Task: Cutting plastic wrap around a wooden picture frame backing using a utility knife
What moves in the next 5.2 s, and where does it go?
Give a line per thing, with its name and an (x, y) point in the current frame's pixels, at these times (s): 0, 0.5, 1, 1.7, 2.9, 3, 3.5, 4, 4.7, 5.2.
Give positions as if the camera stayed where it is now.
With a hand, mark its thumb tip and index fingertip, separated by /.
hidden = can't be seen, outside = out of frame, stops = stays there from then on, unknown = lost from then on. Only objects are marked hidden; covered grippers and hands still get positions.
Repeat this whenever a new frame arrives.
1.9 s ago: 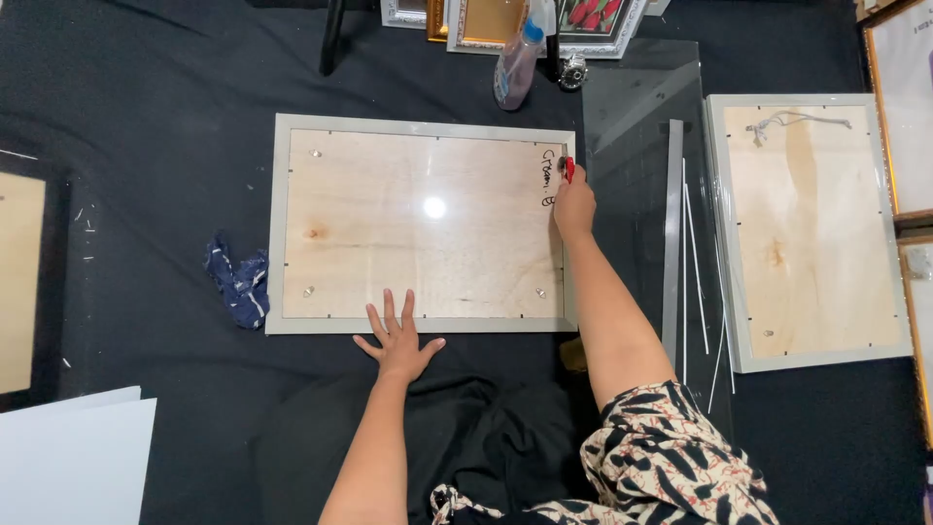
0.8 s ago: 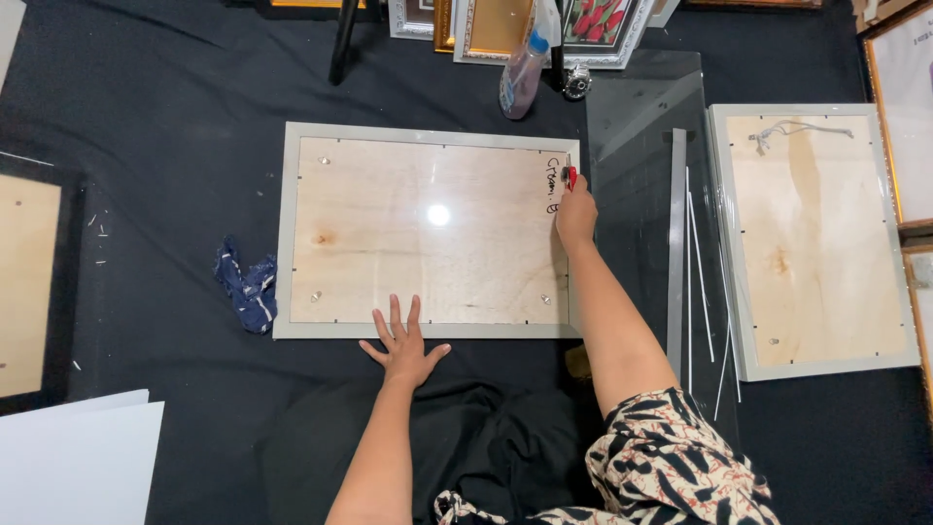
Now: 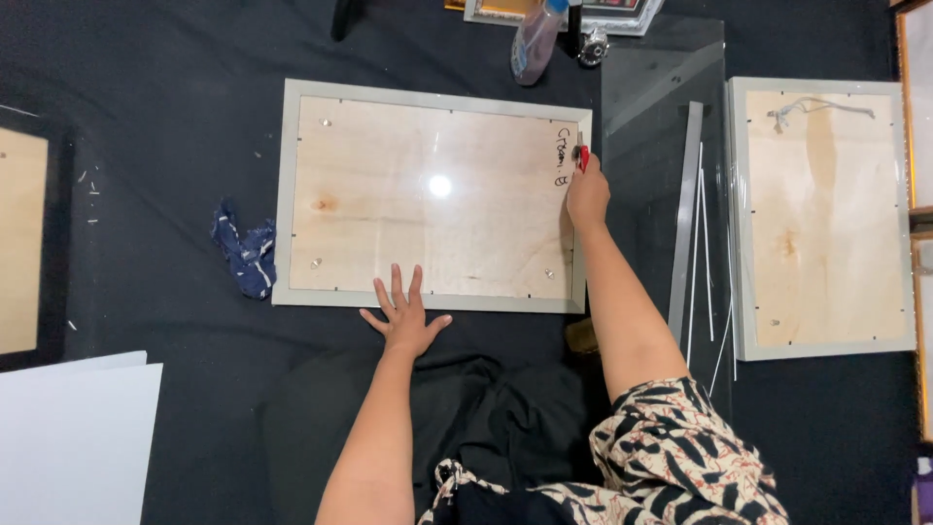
red utility knife: (582, 157) (578, 155) (580, 150) (579, 177) (580, 198) (580, 202) (579, 203) (579, 232) (583, 253) (584, 265)
right hand: (580, 168)/(590, 155) (577, 166)/(588, 153) (577, 159)/(587, 146) (577, 188)/(587, 176) (578, 209)/(588, 196) (578, 213)/(587, 200) (578, 214)/(588, 202) (577, 246)/(585, 236) (584, 264)/(590, 256) (589, 280)/(593, 273)

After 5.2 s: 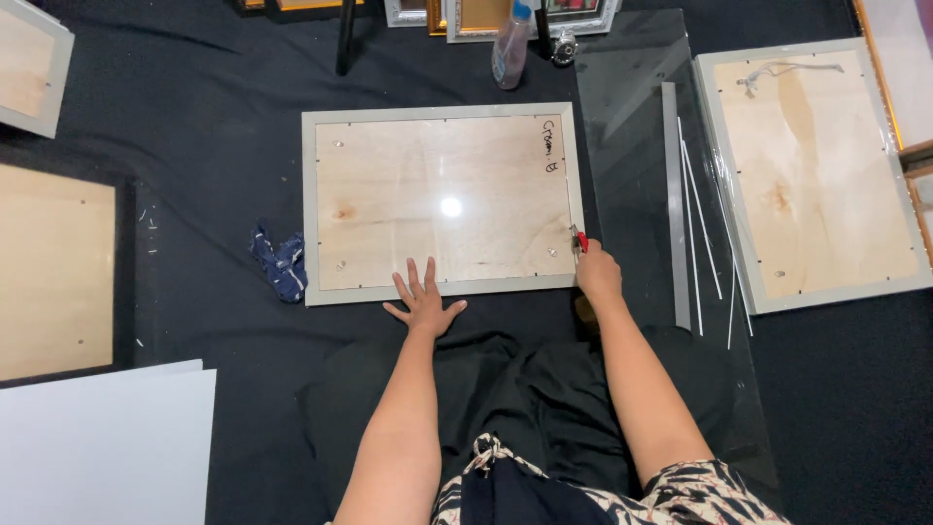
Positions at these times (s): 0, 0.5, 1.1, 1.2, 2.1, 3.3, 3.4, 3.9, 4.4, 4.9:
red utility knife: (580, 242) (585, 245) (580, 243) (578, 246) (578, 258) (589, 248) (581, 248) (581, 254) (581, 271) (584, 273)
left hand: (462, 300)/(429, 258) (463, 298)/(430, 256) (464, 299)/(430, 257) (462, 298)/(429, 257) (460, 302)/(428, 258) (400, 287)/(375, 258) stops
right hand: (586, 253)/(591, 249) (590, 255)/(594, 248) (585, 253)/(588, 244) (586, 254)/(587, 246) (582, 267)/(588, 263) (592, 260)/(599, 253) (585, 258)/(591, 251) (585, 263)/(590, 259) (588, 282)/(591, 280) (590, 288)/(593, 284)

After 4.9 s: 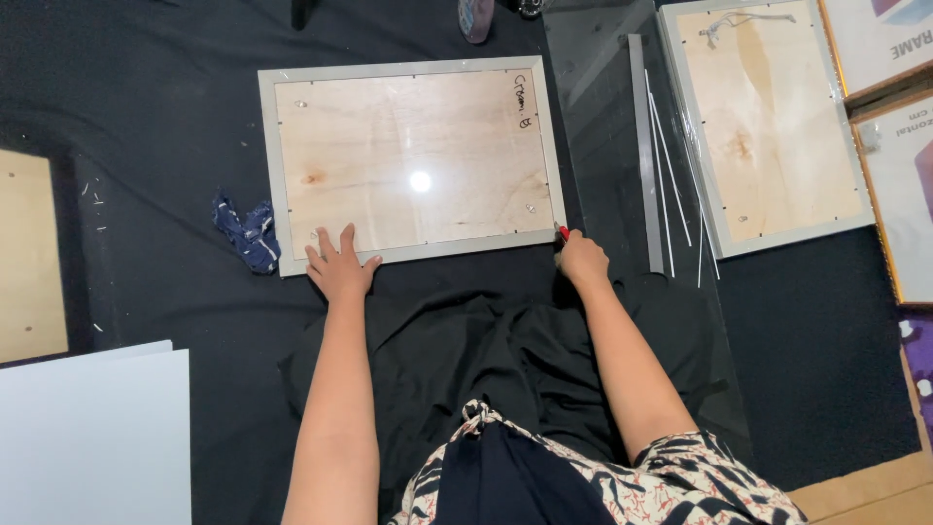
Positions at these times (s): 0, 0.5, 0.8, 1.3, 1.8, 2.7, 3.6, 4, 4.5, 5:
red utility knife: (564, 233) (447, 240) (349, 259) (319, 262) (316, 264) (328, 261) (352, 262) (316, 264) (319, 263) (351, 255)
left hand: (378, 256)/(348, 226) (309, 266)/(277, 246) (316, 278)/(284, 255) (312, 276)/(281, 255) stops
right hand: (571, 248)/(573, 244) (454, 248)/(451, 234) (362, 264)/(353, 251) (335, 264)/(326, 254) (331, 264)/(327, 254) (342, 260)/(337, 251) (369, 262)/(361, 253) (333, 265)/(326, 253) (337, 264)/(330, 254) (368, 258)/(358, 246)

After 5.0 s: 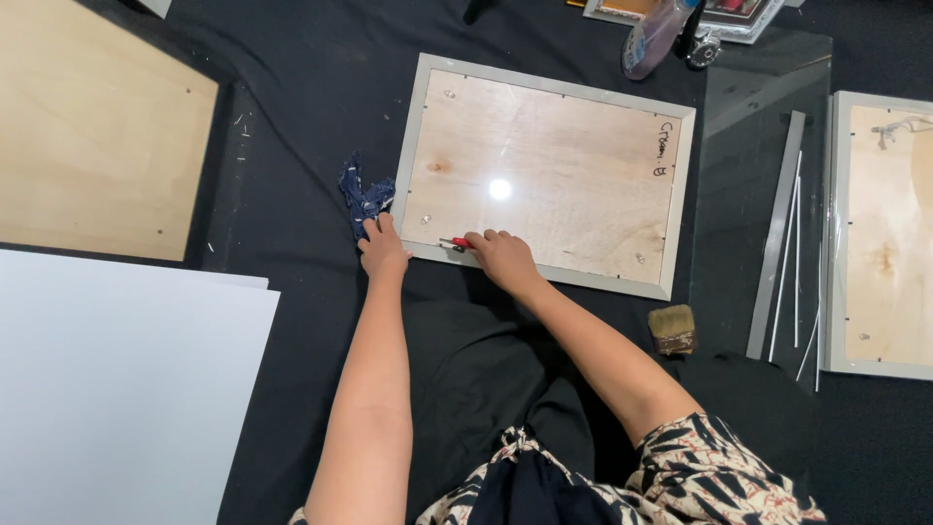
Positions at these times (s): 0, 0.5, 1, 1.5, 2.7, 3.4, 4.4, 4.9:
red utility knife: (459, 244) (463, 250) (462, 247) (465, 247) (467, 249) (500, 256) (534, 263) (545, 262)
left hand: (408, 251)/(388, 224) (407, 250)/(388, 223) (409, 250)/(388, 224) (409, 250)/(388, 224) (408, 251)/(387, 224) (407, 251)/(388, 225) (409, 245)/(405, 217) (498, 306)/(506, 252)
right hand: (475, 251)/(468, 236) (477, 257)/(469, 242) (480, 256)/(470, 241) (480, 255)/(473, 241) (484, 256)/(475, 242) (518, 263)/(509, 250) (552, 270)/(541, 255) (561, 268)/(554, 256)

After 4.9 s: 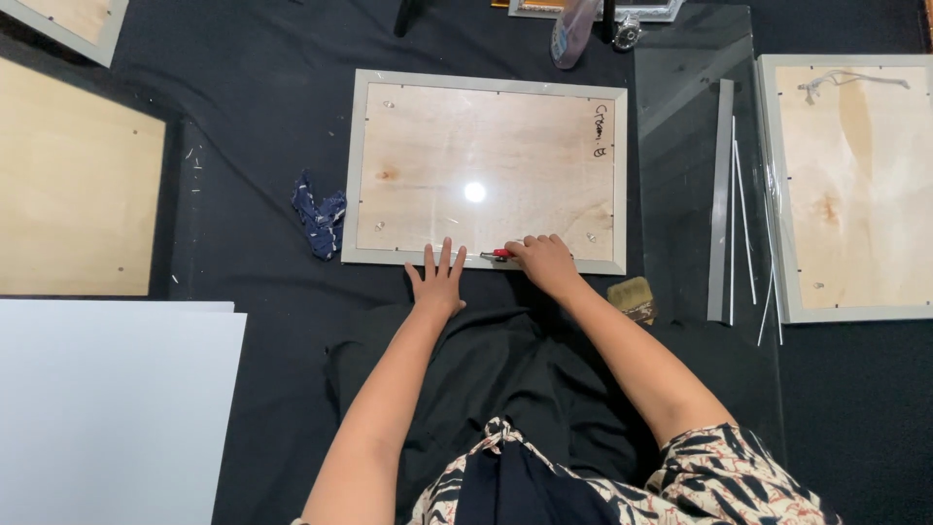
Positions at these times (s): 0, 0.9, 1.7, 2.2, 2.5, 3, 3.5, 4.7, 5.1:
red utility knife: (500, 254) (504, 256) (511, 256) (507, 255) (507, 255) (512, 255) (506, 254) (507, 254) (524, 253)
right hand: (516, 258)/(508, 246) (518, 260)/(509, 248) (524, 260)/(516, 248) (518, 259)/(510, 248) (519, 259)/(511, 247) (526, 260)/(518, 250) (517, 259)/(511, 246) (521, 259)/(514, 247) (541, 257)/(531, 247)

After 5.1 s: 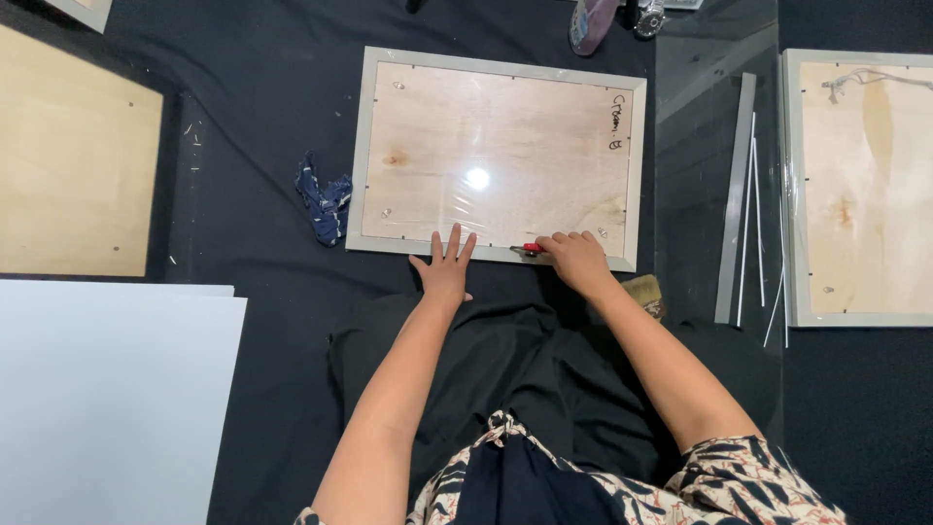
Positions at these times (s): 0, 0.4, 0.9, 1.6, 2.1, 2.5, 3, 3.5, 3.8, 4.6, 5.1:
red utility knife: (532, 248) (531, 248) (515, 246) (540, 248) (544, 250) (556, 250) (570, 249) (579, 242) (568, 247) (592, 251) (616, 251)
left hand: (465, 296)/(474, 234) (456, 295)/(485, 229) (455, 296)/(485, 228) (455, 295)/(481, 229) (454, 295)/(480, 228) (453, 295)/(480, 228) (451, 293)/(480, 227) (446, 285)/(482, 225) (443, 283)/(483, 224) (444, 284)/(484, 224) (455, 281)/(482, 223)
right hand: (550, 253)/(540, 242) (542, 255)/(537, 241) (528, 252)/(521, 241) (561, 251)/(548, 242) (561, 254)/(551, 242) (573, 252)/(565, 243) (583, 253)/(577, 244) (591, 249)/(585, 238) (580, 253)/(572, 240) (606, 254)/(599, 245) (627, 256)/(622, 246)

